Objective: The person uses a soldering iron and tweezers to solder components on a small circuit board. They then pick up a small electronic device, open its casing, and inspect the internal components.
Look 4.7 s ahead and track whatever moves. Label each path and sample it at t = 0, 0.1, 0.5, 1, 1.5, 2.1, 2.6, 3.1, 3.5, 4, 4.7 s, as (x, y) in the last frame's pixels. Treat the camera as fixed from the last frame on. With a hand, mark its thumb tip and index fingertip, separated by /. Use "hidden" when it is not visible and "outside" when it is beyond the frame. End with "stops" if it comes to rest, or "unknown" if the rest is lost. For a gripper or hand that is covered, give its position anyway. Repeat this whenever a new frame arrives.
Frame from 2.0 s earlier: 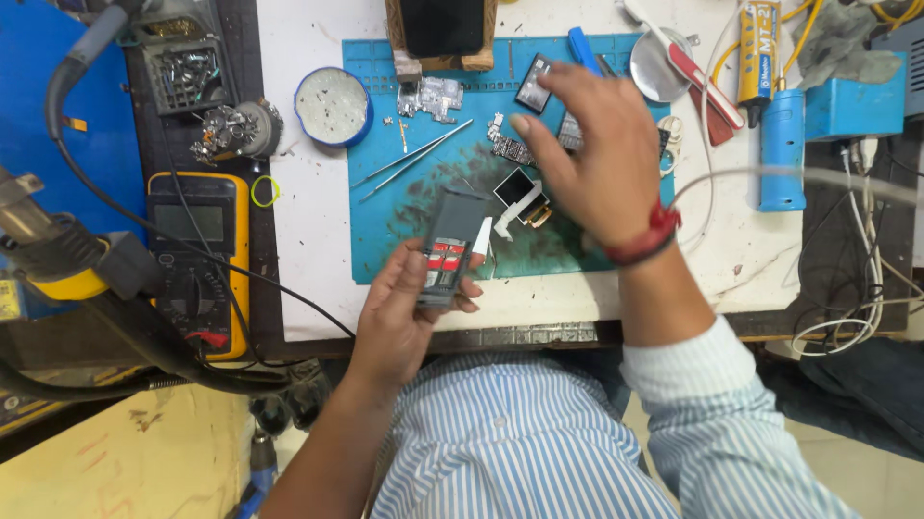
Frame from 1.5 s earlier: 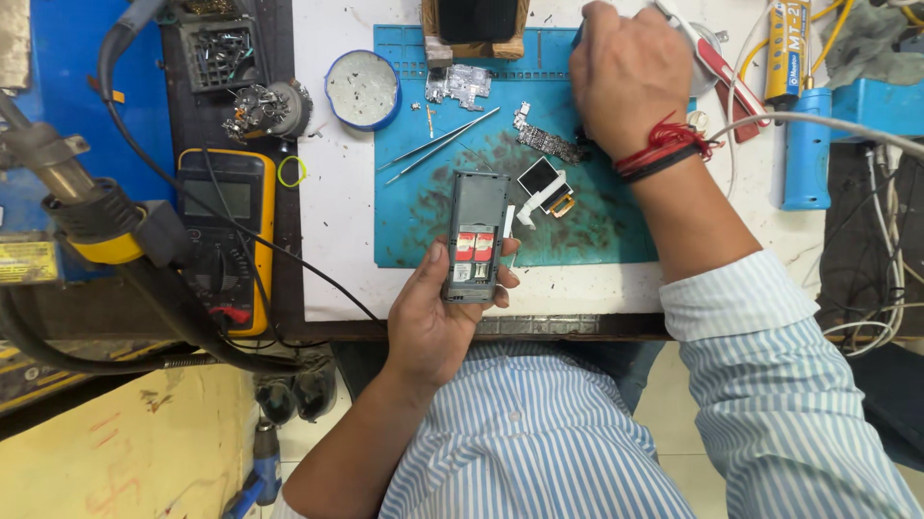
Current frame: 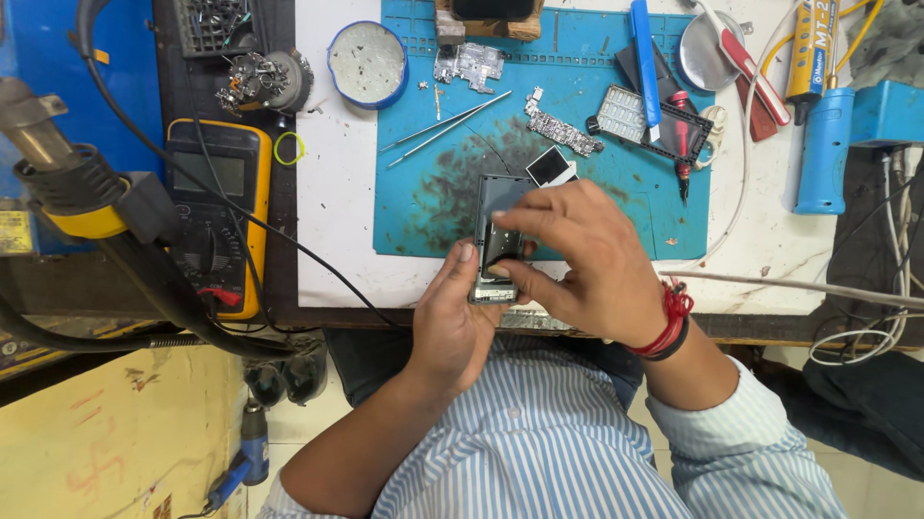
dark grey keypad phone body: (500, 238) (500, 238) (490, 232) (479, 249) (442, 241) (461, 230) (469, 241) (475, 243) (495, 241) (512, 258) (511, 263)
small LCD screen with white back and ribbon cable: (549, 169) (549, 169) (549, 169) (549, 169) (547, 176) (626, 242) (579, 258) (539, 271) (510, 281) (519, 301) (518, 305)
left hand: (463, 246)/(504, 241) (462, 248)/(498, 238) (464, 252)/(486, 234) (484, 281)/(475, 248) (450, 264)/(455, 243) (476, 264)/(469, 225) (479, 277)/(476, 239) (485, 283)/(482, 239) (472, 277)/(495, 240) (505, 287)/(518, 250) (503, 289)/(518, 259)
right hand: (507, 271)/(504, 217) (507, 277)/(501, 225) (475, 316)/(490, 251) (506, 295)/(510, 239) (535, 201)/(558, 133) (630, 263)/(630, 243) (691, 492)/outside (798, 514)/outside (532, 319)/(519, 303) (521, 330)/(527, 269) (514, 343)/(538, 279)

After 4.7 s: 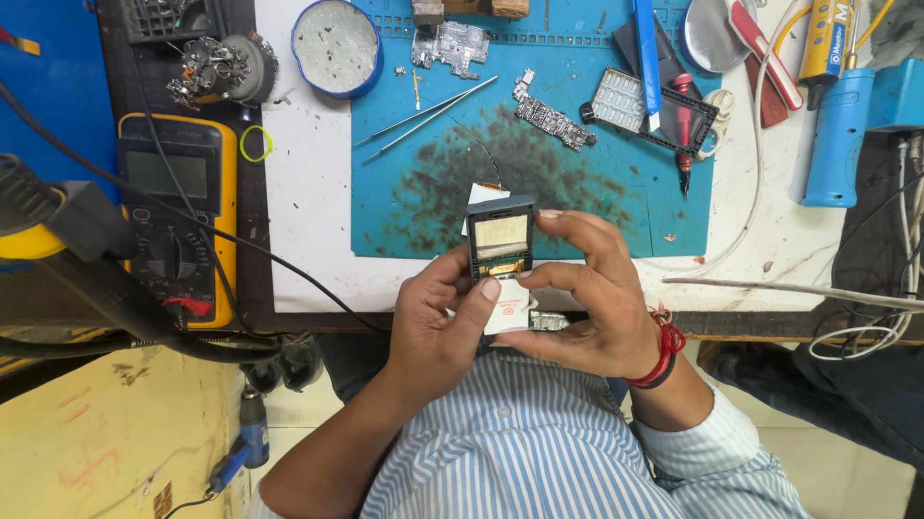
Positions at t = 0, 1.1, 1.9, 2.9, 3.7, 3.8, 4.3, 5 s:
left hand: (493, 287)/(509, 254) (490, 283)/(505, 247) (489, 276)/(502, 244) (489, 272)/(505, 245) stops

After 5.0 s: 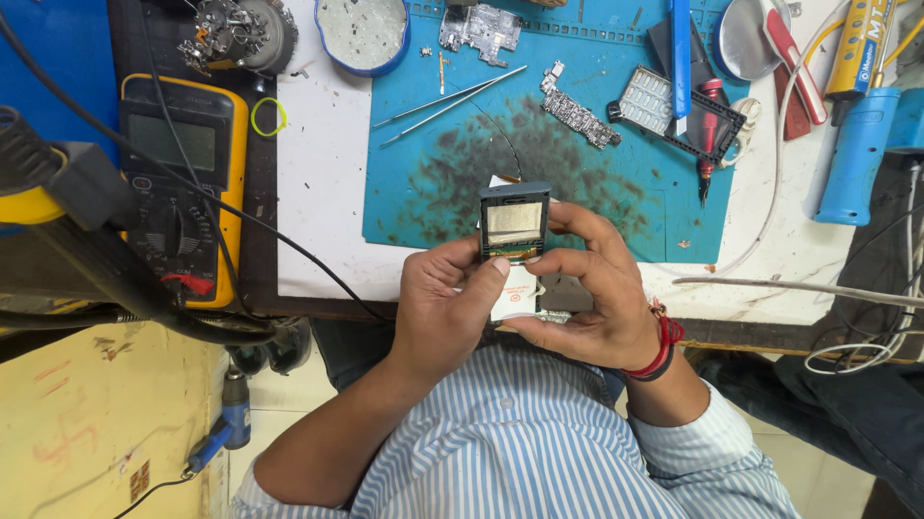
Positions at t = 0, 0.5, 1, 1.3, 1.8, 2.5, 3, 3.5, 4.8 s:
dark grey keypad phone body: (514, 248) (514, 249) (514, 249) (515, 249) (516, 249) (518, 259) (526, 271) (541, 287) (522, 350)
small LCD screen with white back and ribbon cable: (517, 293) (517, 293) (516, 293) (517, 294) (517, 294) (505, 310) (512, 325) (521, 337) (540, 299)
left hand: (501, 263)/(525, 245) (503, 265)/(524, 245) (501, 265)/(525, 246) (504, 264)/(525, 246) (504, 265)/(526, 248) (499, 271)/(525, 263) (513, 279)/(538, 278) (523, 288)/(554, 280) (528, 352)/(523, 242)
right hand: (512, 324)/(535, 262) (512, 325)/(535, 263) (510, 326)/(535, 263) (511, 324)/(536, 263) (512, 323)/(538, 266) (560, 281)/(540, 270) (555, 266)/(523, 266) (582, 291)/(547, 269) (540, 355)/(544, 339)

